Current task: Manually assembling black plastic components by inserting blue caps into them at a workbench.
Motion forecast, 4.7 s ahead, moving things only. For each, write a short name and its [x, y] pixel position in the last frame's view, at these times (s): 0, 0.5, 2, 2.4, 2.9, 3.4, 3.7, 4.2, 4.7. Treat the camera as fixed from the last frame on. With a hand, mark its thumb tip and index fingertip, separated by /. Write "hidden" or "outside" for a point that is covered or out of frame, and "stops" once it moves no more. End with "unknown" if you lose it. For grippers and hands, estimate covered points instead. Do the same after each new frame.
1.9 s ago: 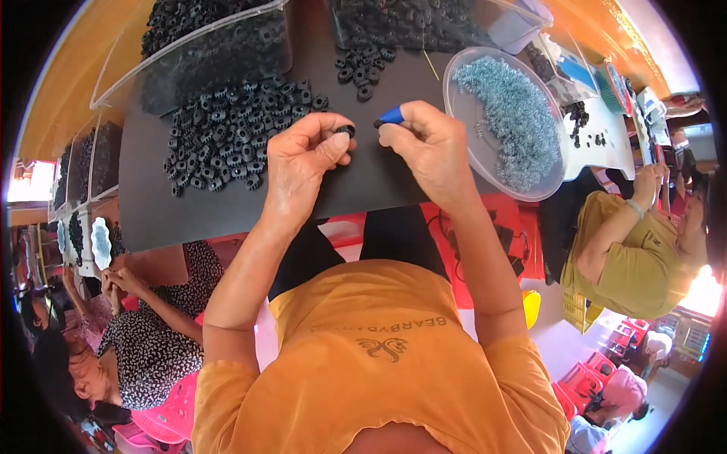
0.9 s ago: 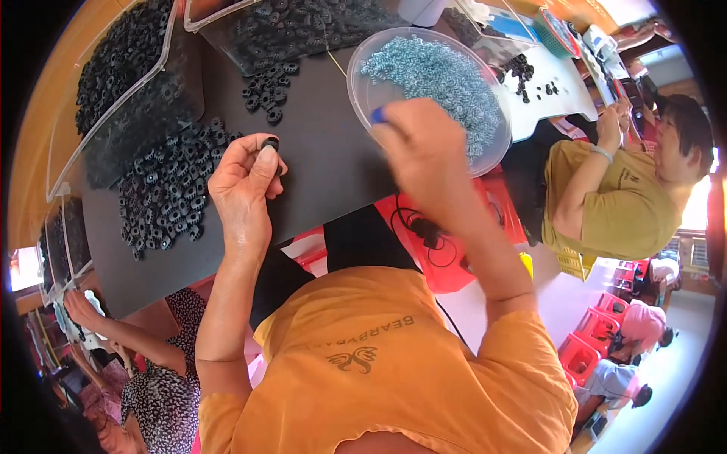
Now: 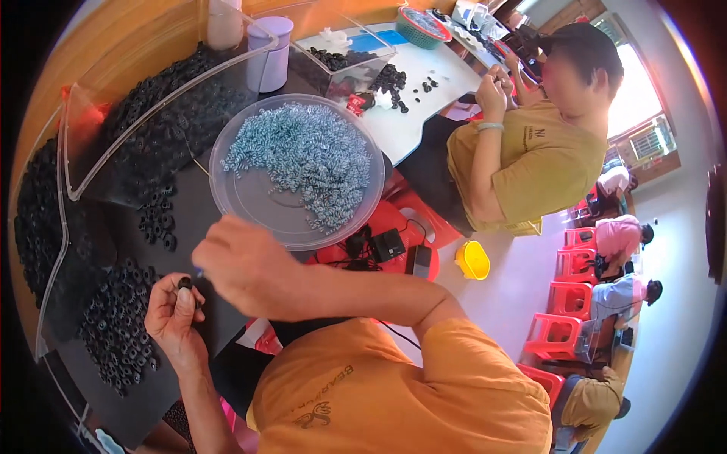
left hand: [184, 288]/[184, 278] [191, 280]/[191, 269] [173, 284]/[172, 274] [183, 289]/[184, 277] [193, 291]/[193, 282] [196, 290]/[196, 283] [190, 290]/[191, 283] [213, 299]/[206, 298] [191, 293]/[185, 288]
right hand: [213, 274]/[214, 267] [209, 271]/[204, 264] [196, 289]/[189, 284] [197, 279]/[189, 273] [199, 281]/[196, 275] [204, 281]/[201, 279] [216, 277]/[202, 265] [225, 269]/[216, 261] [226, 272]/[219, 265]

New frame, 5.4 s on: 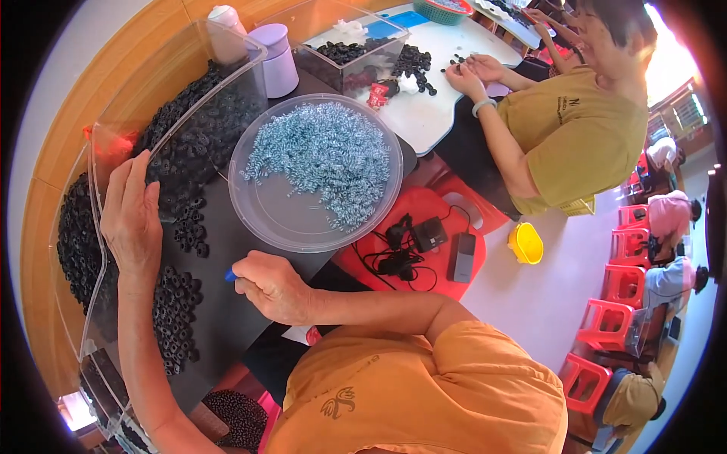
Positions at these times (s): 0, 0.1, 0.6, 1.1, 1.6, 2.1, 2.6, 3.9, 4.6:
black plastic ring component: hidden hidden hidden hidden hidden hidden [230, 284] hidden [208, 271]
left hand: [150, 182]/[144, 149] [148, 179]/[142, 148] [207, 260]/[205, 249] [218, 270]/[216, 261] [204, 248]/[198, 237] [227, 263]/[212, 245] [229, 287]/[226, 279] [215, 272]/[215, 260] [204, 272]/[209, 259]
right hand: [245, 280]/[237, 273] [245, 281]/[237, 273] [246, 280]/[238, 274] [244, 280]/[239, 278] [255, 272]/[247, 268] [253, 275]/[247, 267] [248, 267]/[241, 263] [214, 283]/[209, 280] [204, 263]/[220, 263]

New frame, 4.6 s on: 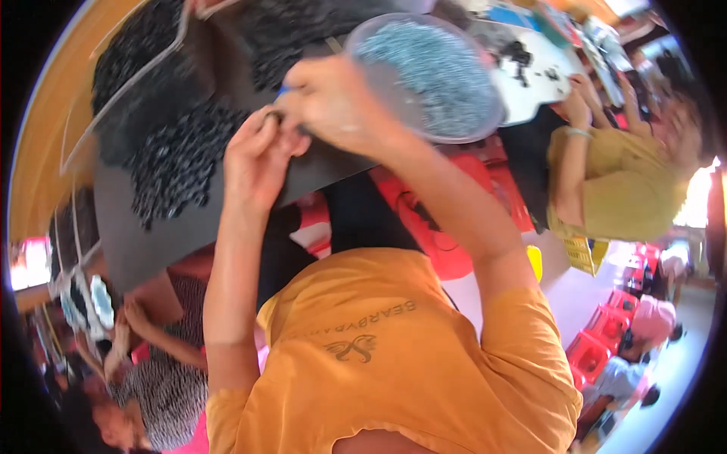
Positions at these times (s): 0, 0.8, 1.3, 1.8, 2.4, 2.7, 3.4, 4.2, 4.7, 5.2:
black plastic ring component: [275, 117] hidden hidden [257, 132] [266, 131] [272, 133] [280, 130] stops
left hand: [270, 115]/[281, 107] [268, 128]/[273, 122] [270, 129]/[272, 118] [246, 125]/[264, 117] [251, 126]/[266, 121] [262, 130]/[271, 125] [274, 131]/[273, 124] [284, 132]/[286, 122] [276, 131]/[280, 123] [280, 135]/[282, 127]
right hand: [284, 101]/[298, 111] [260, 106]/[268, 104] [257, 135]/[280, 124] [277, 100]/[282, 110] [290, 98]/[298, 111] [306, 126]/[313, 134] [295, 127]/[302, 117] [305, 103]/[302, 95] [287, 97]/[285, 88] [344, 99]/[345, 86]

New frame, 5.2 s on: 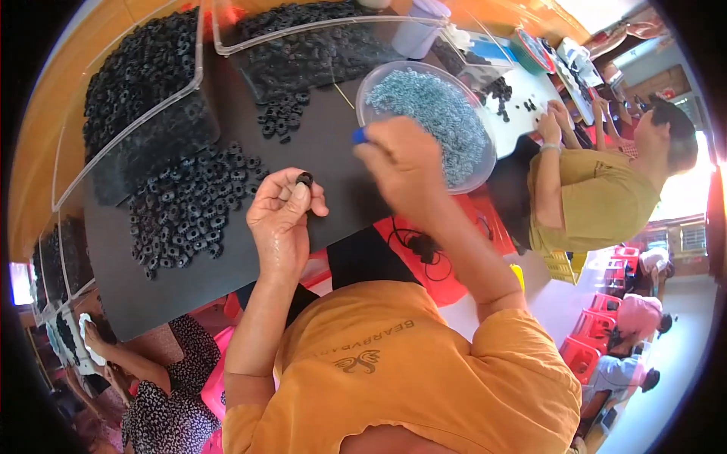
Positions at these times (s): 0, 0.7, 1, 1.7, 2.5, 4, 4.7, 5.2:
right hand: [365, 149]/[367, 136] [415, 130]/[417, 124] [365, 157]/[365, 149] [310, 167]/[324, 171] [302, 136]/[308, 128] [294, 185]/[309, 162] [321, 169]/[325, 163] [307, 185]/[316, 172]

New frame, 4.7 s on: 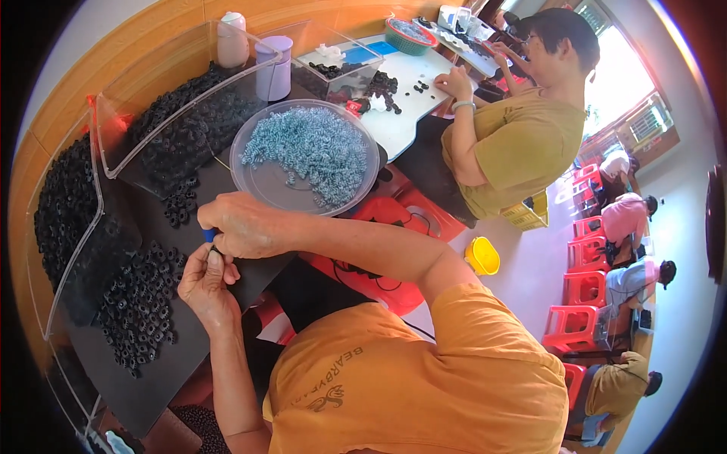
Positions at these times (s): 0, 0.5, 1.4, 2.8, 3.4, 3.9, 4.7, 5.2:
left hand: [214, 250]/[214, 240] [211, 249]/[212, 240] [206, 249]/[208, 242] [197, 237]/[203, 227] [209, 242]/[211, 234] [214, 243]/[217, 234] [204, 248]/[205, 239] [201, 250]/[203, 242]
right hand: [220, 240]/[222, 233] [216, 258]/[218, 244] [223, 259]/[220, 242] [213, 252]/[211, 239] [224, 259]/[226, 247] [209, 233]/[224, 245] [207, 251]/[208, 240] [220, 260]/[218, 244]

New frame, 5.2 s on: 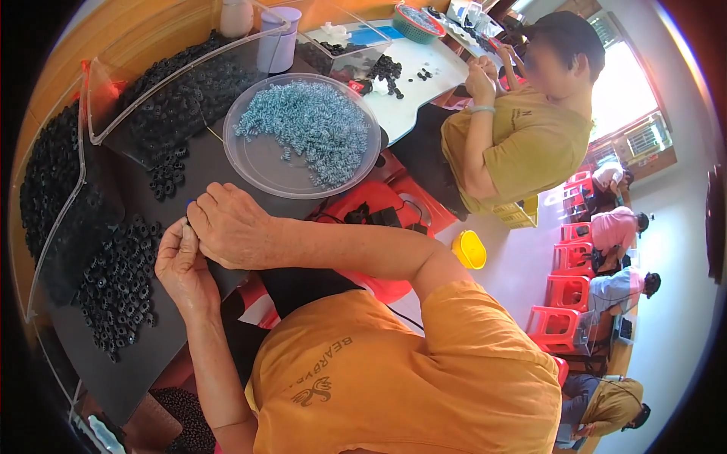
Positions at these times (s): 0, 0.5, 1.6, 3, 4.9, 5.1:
black plastic ring component: [189, 222] [195, 225] hidden [192, 251] hidden hidden
left hand: [186, 225]/[188, 217] [189, 225]/[194, 216] [185, 225]/[190, 218] [182, 252]/[194, 246] [178, 241]/[172, 219] [175, 258]/[168, 238]
right hand: [205, 237]/[204, 219] [209, 236]/[209, 215] [207, 239]/[208, 225] [211, 210]/[202, 200] [210, 219]/[204, 213] [208, 221]/[200, 214]

